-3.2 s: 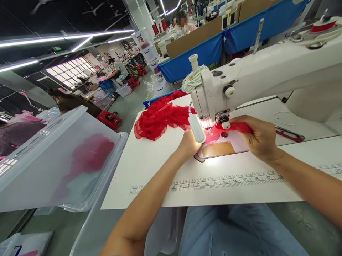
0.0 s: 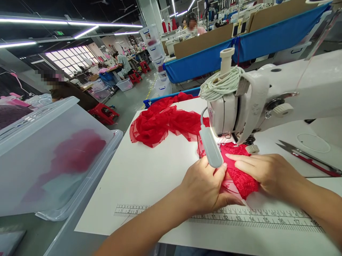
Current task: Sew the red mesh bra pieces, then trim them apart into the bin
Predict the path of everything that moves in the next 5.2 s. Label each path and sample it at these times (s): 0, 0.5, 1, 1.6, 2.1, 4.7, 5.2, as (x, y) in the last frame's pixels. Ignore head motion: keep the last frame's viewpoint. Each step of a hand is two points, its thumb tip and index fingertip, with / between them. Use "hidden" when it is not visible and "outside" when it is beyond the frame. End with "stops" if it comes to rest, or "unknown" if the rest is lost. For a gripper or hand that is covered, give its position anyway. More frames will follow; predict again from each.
chain of red mesh bra pieces: (190, 128) (190, 128) (188, 127) (187, 127) (187, 127) (184, 124) (183, 125)
left hand: (251, 210)/(224, 166) (245, 200)/(220, 165) (242, 205)/(223, 162) (240, 198)/(221, 159) (212, 168)/(220, 167) (244, 195)/(221, 160) (249, 199)/(224, 163)
right hand: (248, 166)/(236, 169) (252, 168)/(231, 164) unknown

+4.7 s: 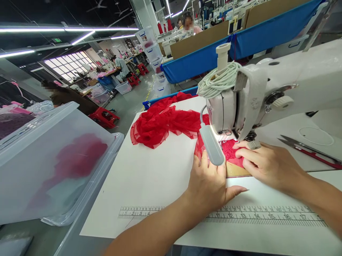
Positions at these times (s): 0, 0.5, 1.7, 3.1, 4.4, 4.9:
chain of red mesh bra pieces: (184, 124) (183, 124) (182, 124) (177, 122) (170, 129) (151, 188)
left hand: (248, 192)/(223, 158) (253, 195)/(226, 160) (243, 184)/(225, 151) (242, 182)/(223, 149) (218, 173)/(207, 151) (117, 253)/outside
right hand: (249, 155)/(243, 162) (244, 164)/(232, 162) (245, 158)/(233, 163) (247, 156)/(240, 164) (251, 157)/(245, 162) unknown

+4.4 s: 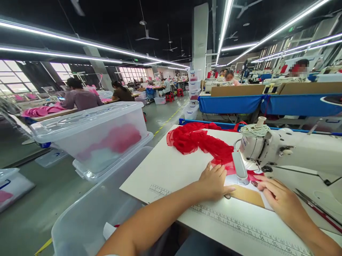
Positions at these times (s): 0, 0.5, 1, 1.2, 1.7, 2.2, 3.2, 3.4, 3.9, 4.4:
chain of red mesh bra pieces: (206, 144) (192, 172) (193, 175) (197, 180) (210, 182) (215, 171) (219, 165) (219, 171) (222, 175) (219, 169)
left hand: (235, 189)/(228, 172) (163, 200)/(159, 210) (192, 173)/(190, 175) (199, 177)/(208, 186) (221, 180)/(222, 183) (235, 173)/(233, 179) (229, 165)/(226, 167) (246, 185)/(237, 181) (234, 180)/(240, 189) (226, 170)/(226, 178)

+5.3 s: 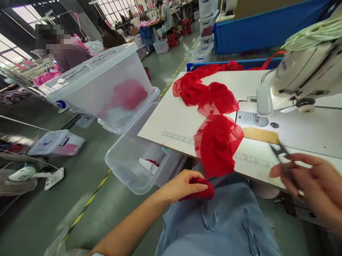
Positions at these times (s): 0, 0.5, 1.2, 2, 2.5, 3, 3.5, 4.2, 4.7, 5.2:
chain of red mesh bra pieces: (215, 117) (213, 121) (215, 115) (193, 119) (192, 112) (200, 122) (195, 122) (191, 117) (198, 109) (194, 121)
bunch of red mesh pieces: (202, 190) (203, 195) (194, 195) (184, 195) (195, 171) (205, 173) (181, 202) (179, 214) (199, 158) (183, 201)
red and black thread snips: (258, 173) (217, 188) (289, 185) (204, 180) (202, 181) (200, 182) (199, 184) (202, 185) (223, 207) (201, 180)
left hand: (210, 189)/(208, 190) (211, 192)/(211, 198) (225, 126)/(217, 124) (192, 186)/(194, 184) (206, 140)/(205, 140) (200, 152)/(195, 151) (188, 204)/(186, 193) (190, 202)/(189, 200) (196, 137)/(188, 133) (179, 196)/(187, 186)

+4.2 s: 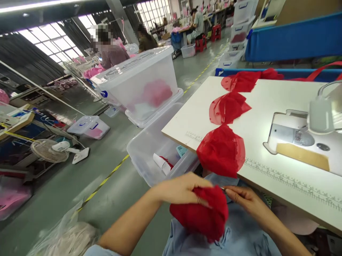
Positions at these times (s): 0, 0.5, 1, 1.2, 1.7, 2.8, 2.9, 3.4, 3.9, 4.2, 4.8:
chain of red mesh bra pieces: (227, 117) (232, 111) (230, 121) (227, 124) (239, 105) (230, 128) (231, 127) (240, 106) (226, 122) (222, 131) (221, 132)
bunch of red mesh pieces: (203, 211) (223, 161) (202, 201) (203, 204) (219, 164) (193, 214) (194, 212) (230, 151) (209, 191) (198, 210) (198, 211)
red and black thread snips: (224, 190) (249, 219) (225, 185) (220, 186) hidden (213, 186) (213, 184) (224, 200) (248, 195) (216, 188) (210, 190)
left hand: (216, 202)/(213, 201) (222, 139)/(213, 134) (199, 194)/(208, 187) (200, 197)/(207, 191) (228, 132)/(231, 131) (192, 201)/(199, 196) (193, 203)/(200, 198) (235, 127)/(236, 121) (206, 183)/(205, 180) (194, 203)/(194, 197) (183, 210)/(199, 207)
right hand: (224, 189)/(219, 196) (257, 221)/(241, 220) (227, 185)/(217, 188) (221, 185)/(212, 187) (227, 193)/(224, 205) (213, 188)/(205, 191) (214, 187)/(206, 190) (223, 205)/(215, 206) (251, 196)/(233, 196) (218, 189)/(210, 191) (213, 192)/(205, 191)

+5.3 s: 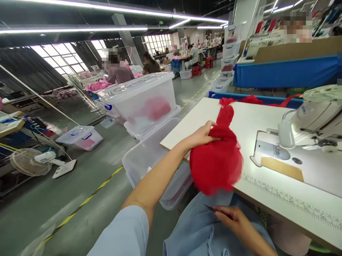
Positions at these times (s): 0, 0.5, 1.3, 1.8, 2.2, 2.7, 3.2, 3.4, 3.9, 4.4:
chain of red mesh bra pieces: (226, 119) (215, 135) (213, 140) (220, 124) (219, 146) (216, 152) (224, 128) (228, 128) (221, 146) (216, 149)
bunch of red mesh pieces: (216, 162) (198, 196) (189, 227) (214, 169) (189, 221) (182, 237) (209, 200) (217, 169) (190, 222) (185, 234)
red and black thread snips: (213, 209) (236, 197) (229, 214) (224, 225) (213, 200) (200, 210) (208, 220) (211, 224) (219, 200) (203, 205)
left hand: (217, 144)/(216, 133) (194, 183)/(195, 181) (179, 209)/(191, 206) (214, 153)/(208, 145) (178, 216)/(187, 210) (169, 225)/(189, 226) (207, 176)/(220, 162) (215, 154)/(214, 139) (185, 216)/(198, 198) (176, 232)/(195, 222)
right hand: (212, 212)/(210, 220) (237, 197)/(223, 200) (205, 202)/(201, 208) (229, 228)/(217, 225) (218, 204)/(210, 203) (200, 211)/(195, 209) (206, 211)/(203, 215) (213, 226)/(208, 228) (223, 202)/(214, 202) (204, 207)/(198, 205)

